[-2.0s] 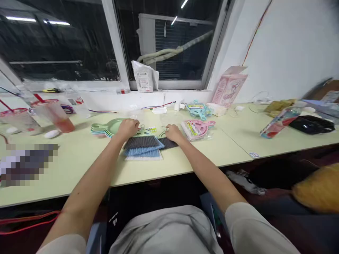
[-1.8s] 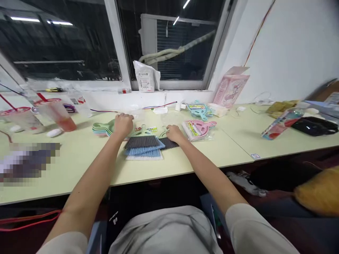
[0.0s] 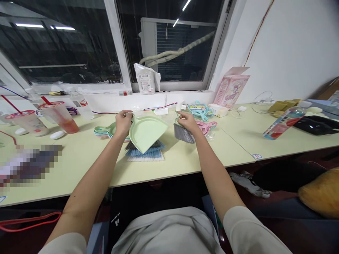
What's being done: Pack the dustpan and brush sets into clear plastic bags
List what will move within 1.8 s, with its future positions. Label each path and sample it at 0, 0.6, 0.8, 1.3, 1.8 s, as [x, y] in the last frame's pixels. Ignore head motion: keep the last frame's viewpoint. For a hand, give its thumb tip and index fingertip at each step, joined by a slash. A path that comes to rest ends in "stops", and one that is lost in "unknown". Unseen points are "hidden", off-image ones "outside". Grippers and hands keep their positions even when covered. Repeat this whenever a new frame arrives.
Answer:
green dustpan: [147, 132] [156, 144] [155, 144] [161, 135] [161, 136]
green brush with gray bristles: [183, 129] [157, 143] [156, 142] [160, 135] [161, 136]
left hand: [132, 114]/[133, 113] [149, 120]/[148, 121] [150, 119]/[148, 122] [161, 129]/[158, 130] [160, 128]/[157, 129]
right hand: [178, 121]/[176, 112] [153, 132]/[147, 120] [153, 133]/[153, 124] [159, 125]/[164, 126] [161, 123]/[166, 129]

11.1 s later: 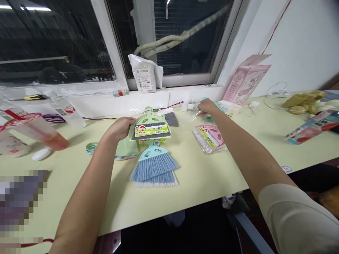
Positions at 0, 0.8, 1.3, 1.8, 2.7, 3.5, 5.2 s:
green dustpan: [150, 124] [144, 138] [145, 142] [147, 143] [162, 145] [163, 143] [166, 144]
green brush with gray bristles: [150, 123] [145, 137] [146, 141] [148, 143] [163, 144] [163, 142] [167, 143]
yellow-green label card: [151, 129] [141, 142] [141, 148] [143, 148] [159, 149] [160, 147] [164, 148]
clear plastic bag: [196, 114] [194, 126] [182, 135] [184, 123] [185, 121] [183, 123] [182, 123]
left hand: [138, 123]/[141, 120] [139, 129]/[142, 127] [142, 131]/[145, 127] [143, 130]/[144, 125] [157, 135]/[159, 132] [159, 131]/[158, 131] [162, 130]/[159, 130]
right hand: [195, 109]/[197, 108] [203, 122]/[204, 121] [198, 125]/[196, 122] [200, 123]/[206, 119] [194, 125]/[203, 116] [189, 133]/[191, 122] [187, 133]/[185, 122]

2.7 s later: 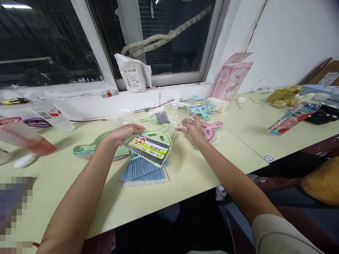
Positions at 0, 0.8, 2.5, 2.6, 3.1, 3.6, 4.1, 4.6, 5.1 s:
green dustpan: [151, 143] [152, 141] [156, 142] [156, 142] [156, 141] [156, 139] stops
green brush with gray bristles: [152, 143] [153, 141] [156, 141] [156, 141] [157, 140] [157, 138] stops
yellow-green label card: [148, 147] [150, 145] [154, 146] [154, 145] [154, 144] [154, 143] stops
clear plastic bag: [173, 119] [171, 121] [171, 121] [171, 121] [169, 122] [168, 122] [167, 123] stops
left hand: [146, 133]/[148, 131] [147, 130]/[147, 130] [150, 129]/[149, 128] [151, 129]/[150, 129] [150, 129]/[149, 128] [150, 129]/[147, 130] [149, 128]/[145, 127] [149, 128]/[148, 125] [146, 126]/[144, 122]
right hand: [182, 122]/[190, 113] [178, 130]/[179, 119] [176, 130]/[174, 120] [175, 130]/[173, 120] [174, 132]/[171, 121] [173, 132]/[171, 123] [171, 133]/[168, 128] [175, 129]/[171, 122] [177, 126]/[170, 126]

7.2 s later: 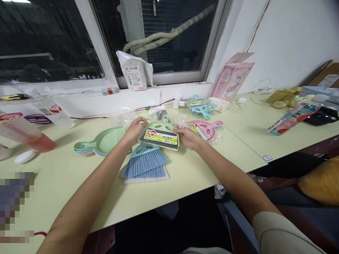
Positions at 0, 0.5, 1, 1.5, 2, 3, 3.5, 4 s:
green dustpan: [160, 133] [162, 134] [165, 133] [168, 130] stops
green brush with gray bristles: [161, 133] [163, 133] [166, 132] [170, 130] stops
yellow-green label card: [160, 137] [162, 140] [167, 137] [172, 132] [174, 131] [173, 135] stops
left hand: [149, 124]/[147, 124] [153, 124]/[149, 123] [152, 126]/[150, 123] [153, 126]/[148, 122] [151, 132]/[158, 127] [153, 124]/[155, 123] [155, 131]/[159, 123] [152, 130]/[157, 129]
right hand: [173, 131]/[169, 126] [178, 123]/[169, 126] [176, 124]/[169, 128] [181, 121]/[173, 124] [185, 118]/[175, 122] stops

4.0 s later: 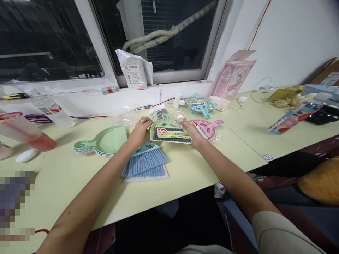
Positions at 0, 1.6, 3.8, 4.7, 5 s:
green dustpan: [168, 129] [171, 128] [159, 118] [162, 118] [163, 118]
green brush with gray bristles: [169, 129] [172, 128] [160, 118] [162, 118] [164, 118]
yellow-green label card: [173, 133] [175, 128] [161, 123] [162, 122] [165, 120]
clear plastic bag: [167, 124] [169, 125] [160, 118] [162, 117] [163, 117]
left hand: [152, 129]/[157, 128] [154, 123]/[154, 126] [145, 113]/[147, 114] [148, 115]/[147, 115] [154, 126]/[153, 114]
right hand: [183, 118]/[173, 121] [186, 115]/[177, 119] [171, 135]/[172, 117] [172, 132]/[174, 119] [173, 129]/[175, 119]

